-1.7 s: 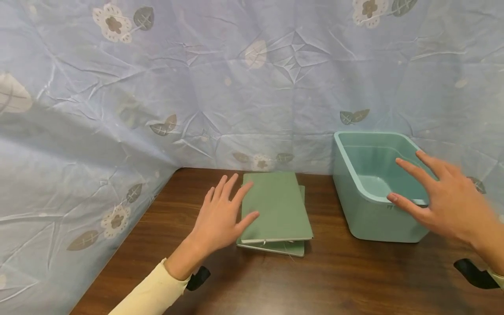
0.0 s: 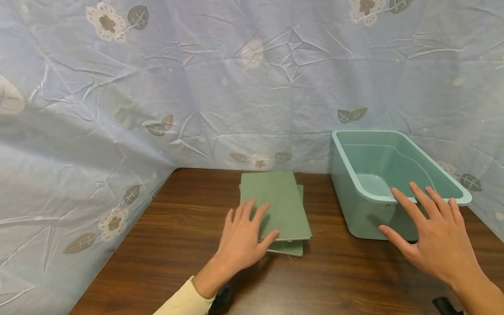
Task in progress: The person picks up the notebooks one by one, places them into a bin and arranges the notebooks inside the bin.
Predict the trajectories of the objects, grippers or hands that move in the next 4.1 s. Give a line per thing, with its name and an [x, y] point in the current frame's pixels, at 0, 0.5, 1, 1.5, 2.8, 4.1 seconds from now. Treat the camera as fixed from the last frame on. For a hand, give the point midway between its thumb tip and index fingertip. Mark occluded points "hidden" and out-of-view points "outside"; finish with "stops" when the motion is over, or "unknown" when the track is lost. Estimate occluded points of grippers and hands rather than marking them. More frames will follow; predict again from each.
large green notebook: [273, 205] [273, 205] [273, 204] [273, 203] [273, 202] [268, 188]
left hand: [265, 214] [273, 223] [276, 227] [277, 223] [277, 221] [262, 204]
right hand: [373, 209] [376, 206] [377, 204] [378, 204] [383, 204] [390, 203]

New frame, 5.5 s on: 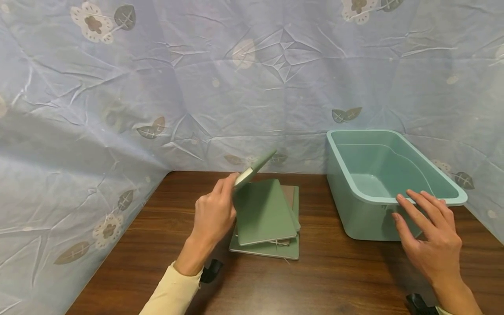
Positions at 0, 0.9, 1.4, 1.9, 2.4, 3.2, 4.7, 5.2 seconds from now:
large green notebook: [254, 170] [254, 147] [255, 132] [267, 131] [299, 130] [353, 147] [342, 160] [356, 172]
left hand: [223, 182] [221, 156] [222, 140] [237, 138] [264, 139] [324, 145] [313, 158] [317, 150]

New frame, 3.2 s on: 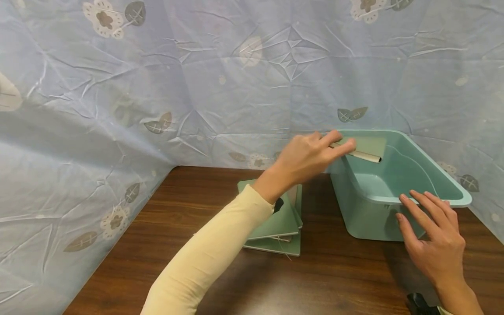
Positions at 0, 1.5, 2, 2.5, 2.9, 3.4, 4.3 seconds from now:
large green notebook: [358, 146] [347, 159] [360, 172] stops
left hand: [328, 143] [318, 157] [321, 148] [330, 150] [322, 145] [303, 153] [271, 174]

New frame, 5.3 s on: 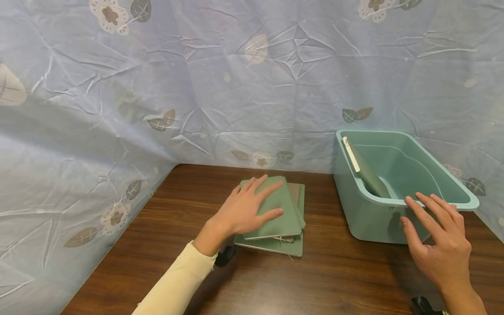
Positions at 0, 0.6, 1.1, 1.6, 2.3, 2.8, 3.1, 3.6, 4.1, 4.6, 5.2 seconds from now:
green notebook with ribbon bookmark: [273, 206] [273, 206] [272, 206] [270, 206] [269, 202] [269, 200] [265, 198] [265, 187] [262, 172] [262, 158] [264, 142]
left hand: [273, 195] [271, 215] unknown

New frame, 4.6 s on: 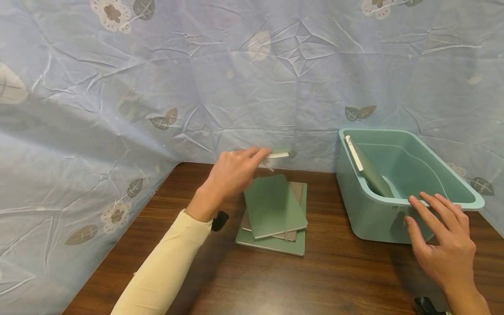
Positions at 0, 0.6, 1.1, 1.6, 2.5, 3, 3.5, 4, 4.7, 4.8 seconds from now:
green notebook with ribbon bookmark: [271, 155] [272, 140] [280, 131] [302, 126] [356, 129] [373, 135] [380, 139] [366, 150] [358, 148] [358, 148]
left hand: [249, 156] [251, 143] [257, 137] [277, 131] [333, 132] [348, 135] [353, 140] [344, 149] [335, 151] [334, 150]

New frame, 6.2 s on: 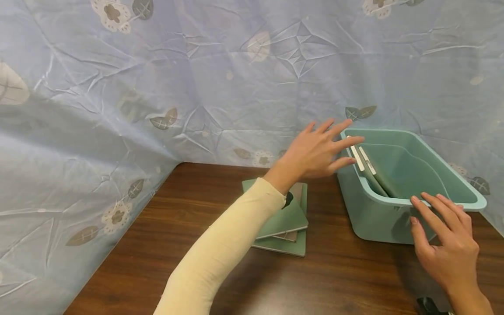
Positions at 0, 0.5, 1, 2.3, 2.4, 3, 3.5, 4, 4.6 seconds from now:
left hand: [346, 150] [337, 149] [323, 147] unknown

